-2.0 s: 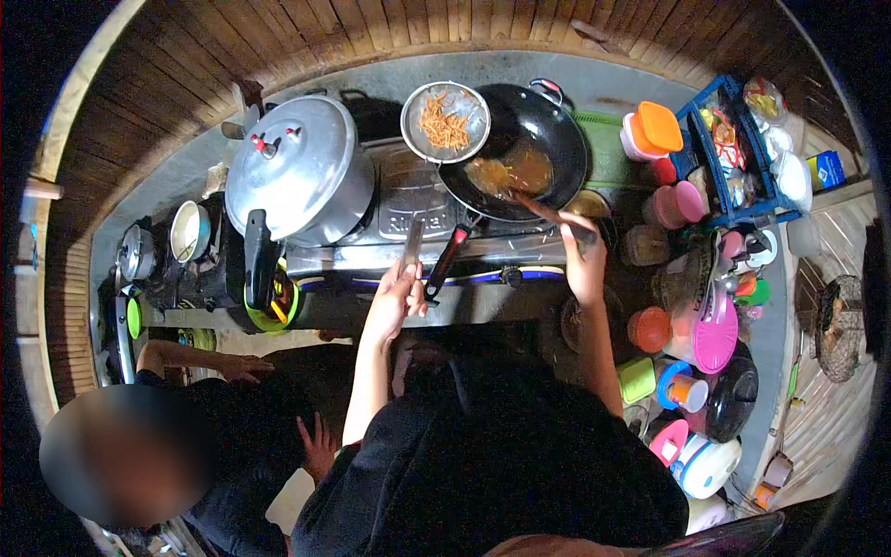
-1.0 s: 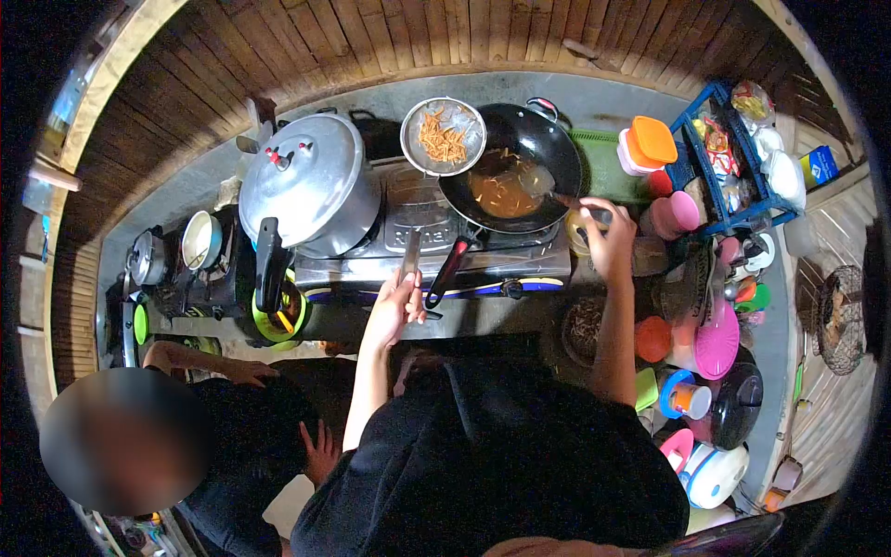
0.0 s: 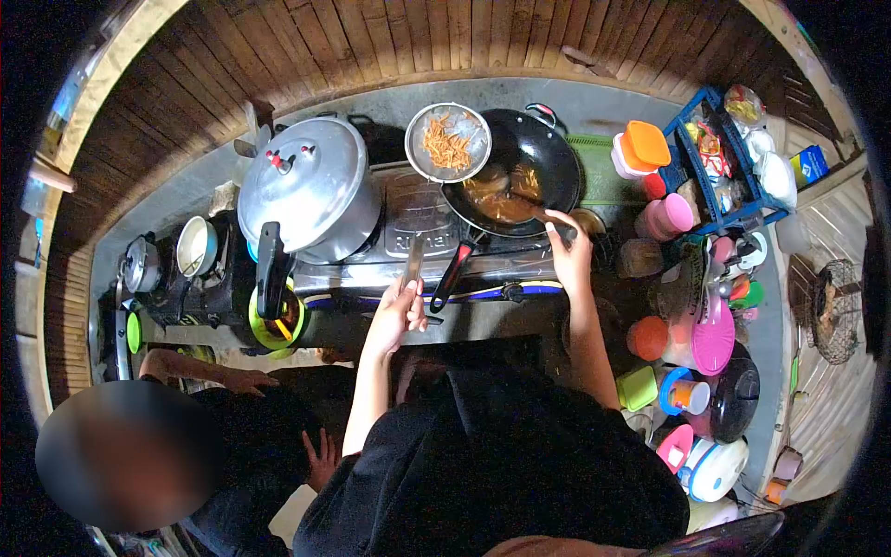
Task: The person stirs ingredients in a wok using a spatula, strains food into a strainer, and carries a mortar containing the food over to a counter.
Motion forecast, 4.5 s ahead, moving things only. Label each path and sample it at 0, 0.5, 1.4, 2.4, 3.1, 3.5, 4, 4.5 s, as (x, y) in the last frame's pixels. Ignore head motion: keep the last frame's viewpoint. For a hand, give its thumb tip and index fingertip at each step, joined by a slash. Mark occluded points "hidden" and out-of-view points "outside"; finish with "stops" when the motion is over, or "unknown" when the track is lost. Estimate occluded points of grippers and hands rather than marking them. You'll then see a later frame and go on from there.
wooden-handled metal spatula: (529, 206) (543, 224) (541, 205) (570, 211) (541, 189) (559, 223) (544, 217) (544, 201)
right hand: (552, 220)/(553, 211) (570, 236)/(571, 227) (556, 215)/(557, 204) (585, 222)/(589, 212) (558, 206)/(560, 197) (587, 229)/(588, 223) (570, 224)/(571, 216) (563, 214)/(563, 204)

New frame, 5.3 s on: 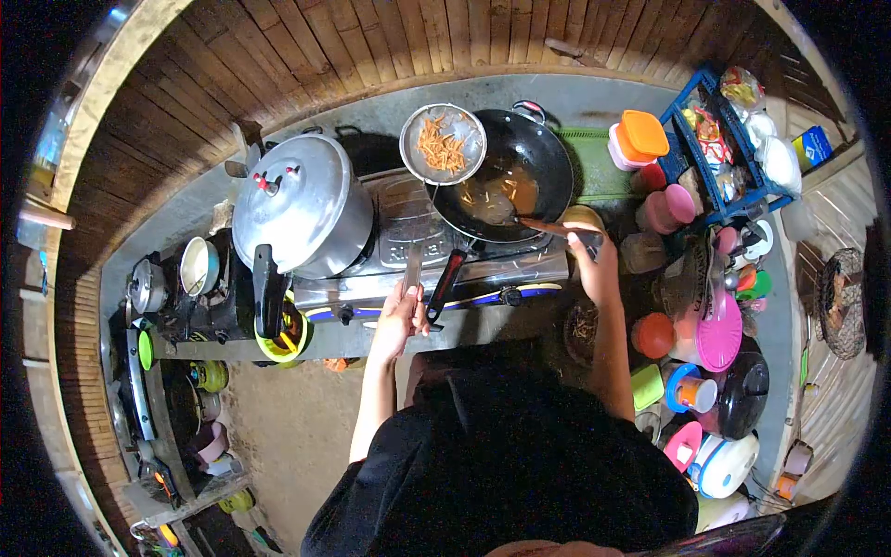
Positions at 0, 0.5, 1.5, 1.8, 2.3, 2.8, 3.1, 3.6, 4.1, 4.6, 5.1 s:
metal mesh strainer: (441, 153) (442, 150) (425, 163) (430, 165) (439, 170) (434, 166) (420, 179) (400, 177) (406, 176) (415, 154) (418, 161)
wooden-handled metal spatula: (540, 226) (534, 212) (549, 220) (522, 214) (528, 232) (530, 239) (493, 239) (500, 230) (521, 230) (540, 223) (550, 222)
left hand: (414, 284)/(420, 293) (424, 278)/(430, 286) (403, 292)/(410, 303) (407, 295)/(414, 306) (408, 299)/(413, 309) (396, 284)/(403, 290) (383, 290)/(388, 297) (363, 287)/(367, 293) (366, 284)/(369, 292) (381, 273)/(387, 282) (393, 284)/(400, 294)
right hand: (574, 233)/(572, 225) (560, 225)/(562, 213) (568, 221)/(569, 212) (542, 222)/(542, 211) (546, 244)/(548, 234) (543, 248)/(548, 237) (510, 256)/(514, 243) (505, 246)/(515, 229) (538, 242)/(545, 230) (561, 235)/(566, 225) (572, 232)/(572, 218)

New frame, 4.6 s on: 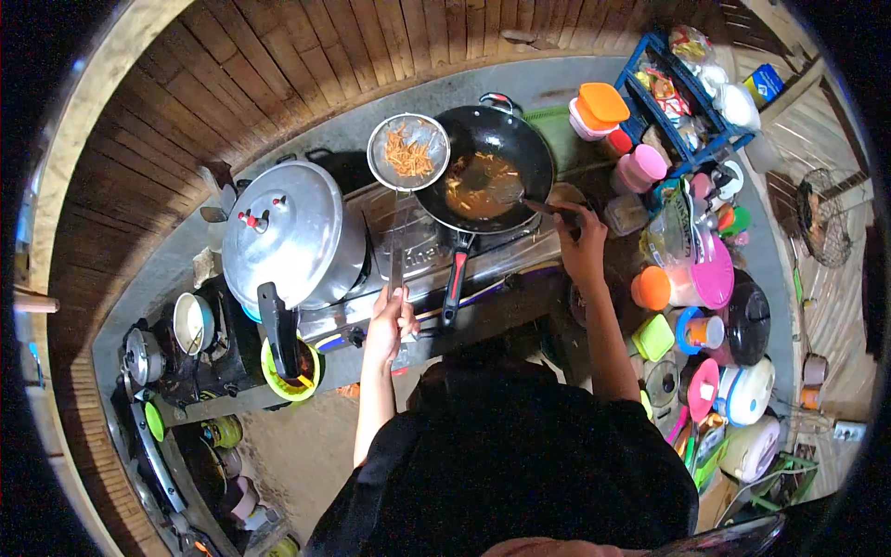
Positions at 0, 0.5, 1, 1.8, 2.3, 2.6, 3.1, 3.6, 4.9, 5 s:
metal mesh strainer: (408, 162) (410, 168) (426, 160) (433, 158) (425, 162) (428, 163) (419, 162) (411, 164) (422, 157) (422, 156)
wooden-handled metal spatula: (539, 206) (549, 203) (547, 203) (562, 199) (559, 192) (566, 178) (527, 201) (543, 205) (563, 194) (555, 204)
left hand: (398, 285)/(406, 292) (413, 293)/(422, 302) (425, 287)/(432, 293) (433, 282)/(440, 289) (429, 291)/(437, 295) (430, 291)/(438, 299) (425, 293)/(434, 298) (420, 294)/(428, 302) (426, 288)/(434, 296) (427, 286)/(434, 293)
right hand: (561, 213)/(563, 203) (572, 208)/(569, 195) (568, 213)/(565, 201) (587, 202)/(586, 187) (579, 195)/(581, 181) (582, 183)/(585, 170) (550, 200)/(555, 188) (562, 203)/(568, 192) (575, 196)/(581, 186) (571, 204)/(576, 192)

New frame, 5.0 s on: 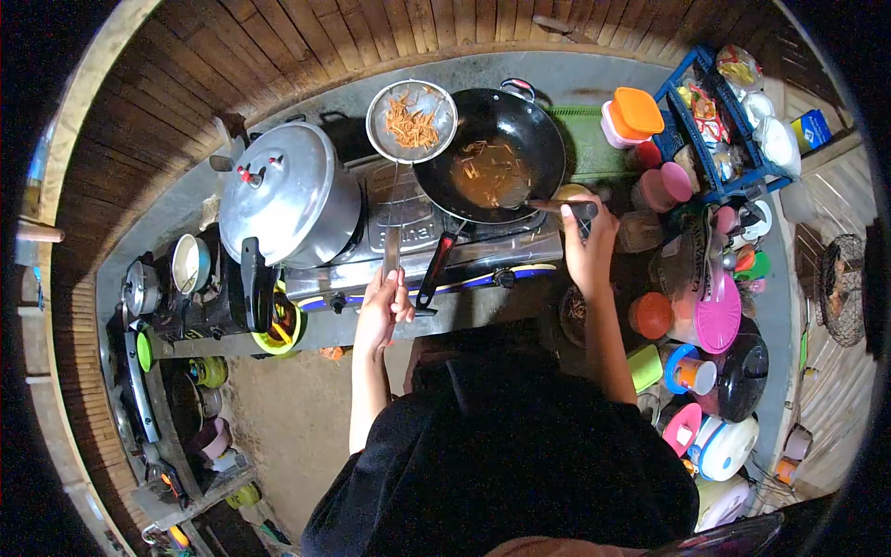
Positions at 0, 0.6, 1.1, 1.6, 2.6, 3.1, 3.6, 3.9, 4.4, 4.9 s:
metal mesh strainer: (411, 132) (412, 128) (413, 126) (407, 129) (399, 127) (420, 126) (426, 133) (417, 143) (421, 155) (419, 156)
wooden-handled metal spatula: (547, 205) (552, 180) (522, 173) (571, 198) (544, 179) (541, 197) (538, 215) (537, 221) (528, 208) (532, 199)
left hand: (394, 268)/(401, 275) (394, 263)/(401, 273) (395, 264)/(403, 273) (391, 265)/(398, 274) (388, 265)/(397, 274) (405, 256)/(414, 263) (407, 266)/(410, 277) (405, 274)/(410, 284) (407, 284)/(412, 292) (403, 281)/(407, 289)
right hand: (565, 207)/(574, 195) (568, 187)/(576, 177) (542, 189)/(547, 177) (597, 206)/(605, 197) (565, 184)/(572, 174) (562, 216)/(571, 205) (554, 239)/(562, 230) (554, 242)/(563, 233) (543, 220)/(552, 211) (552, 204)/(558, 194)

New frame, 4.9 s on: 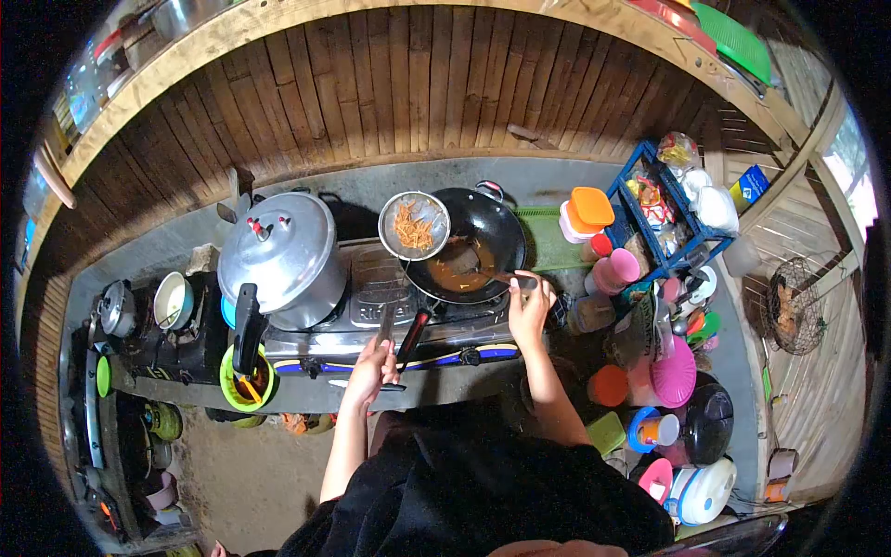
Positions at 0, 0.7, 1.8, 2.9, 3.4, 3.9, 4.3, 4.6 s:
metal mesh strainer: (412, 234) (407, 229) (389, 231) stops
wooden-handled metal spatula: (498, 276) (504, 255) (514, 262) (516, 253) (508, 262) (518, 257) (507, 273) (494, 260)
left hand: (388, 338)/(391, 344) (384, 333)/(387, 343) (370, 339)/(374, 348) (366, 334)/(371, 343) (374, 333)/(380, 341) unknown
right hand: (514, 280)/(519, 271) (522, 262)/(527, 255) (536, 266)/(541, 254) (533, 251)/(535, 240) (539, 270)/(543, 259) (545, 260)/(549, 250) (538, 271)/(541, 263) (520, 271)/(522, 259)

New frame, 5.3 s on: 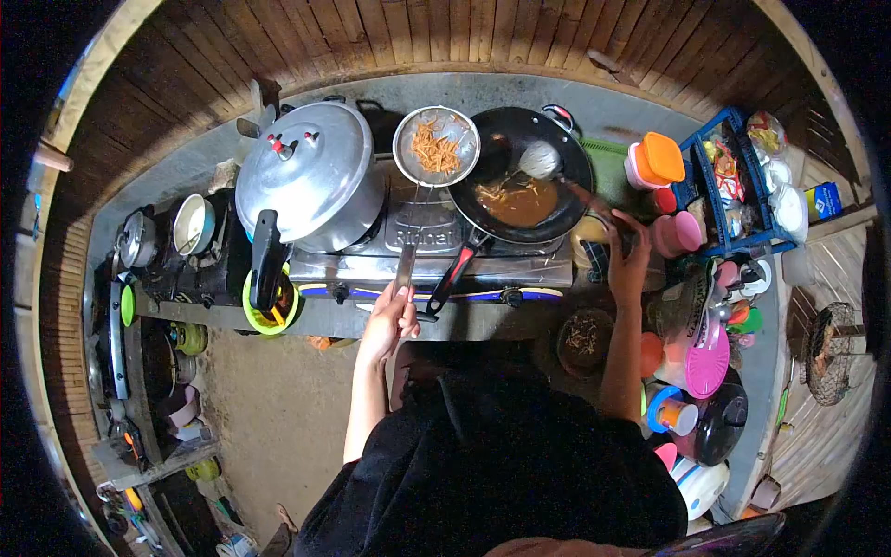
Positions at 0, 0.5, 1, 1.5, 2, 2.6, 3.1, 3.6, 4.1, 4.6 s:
metal mesh strainer: (434, 156) (442, 159) (435, 160) (422, 162) (433, 167) (502, 173) (494, 181) (493, 169) (477, 154) (459, 146)
wooden-handled metal spatula: (583, 196) (583, 214) (567, 227) (540, 208) (563, 208) (577, 199) (575, 203) (617, 206) (604, 221) (563, 214)
left hand: (404, 284)/(411, 294) (405, 285)/(411, 295) (399, 289)/(405, 297) (397, 290)/(403, 299) (412, 281)/(417, 289) (464, 280)/(468, 290) (460, 284)/(464, 294) (453, 274)/(456, 282) (436, 264)/(439, 274) (421, 263)/(425, 272)
right hand: (612, 228)/(616, 213) (607, 245)/(615, 230) (601, 242)/(606, 231) (582, 221)/(579, 212) (609, 232)/(606, 222) (645, 220)/(634, 212) (643, 223)/(628, 222) (685, 247)/(676, 241) (622, 225)/(627, 216) (592, 228)/(594, 218)

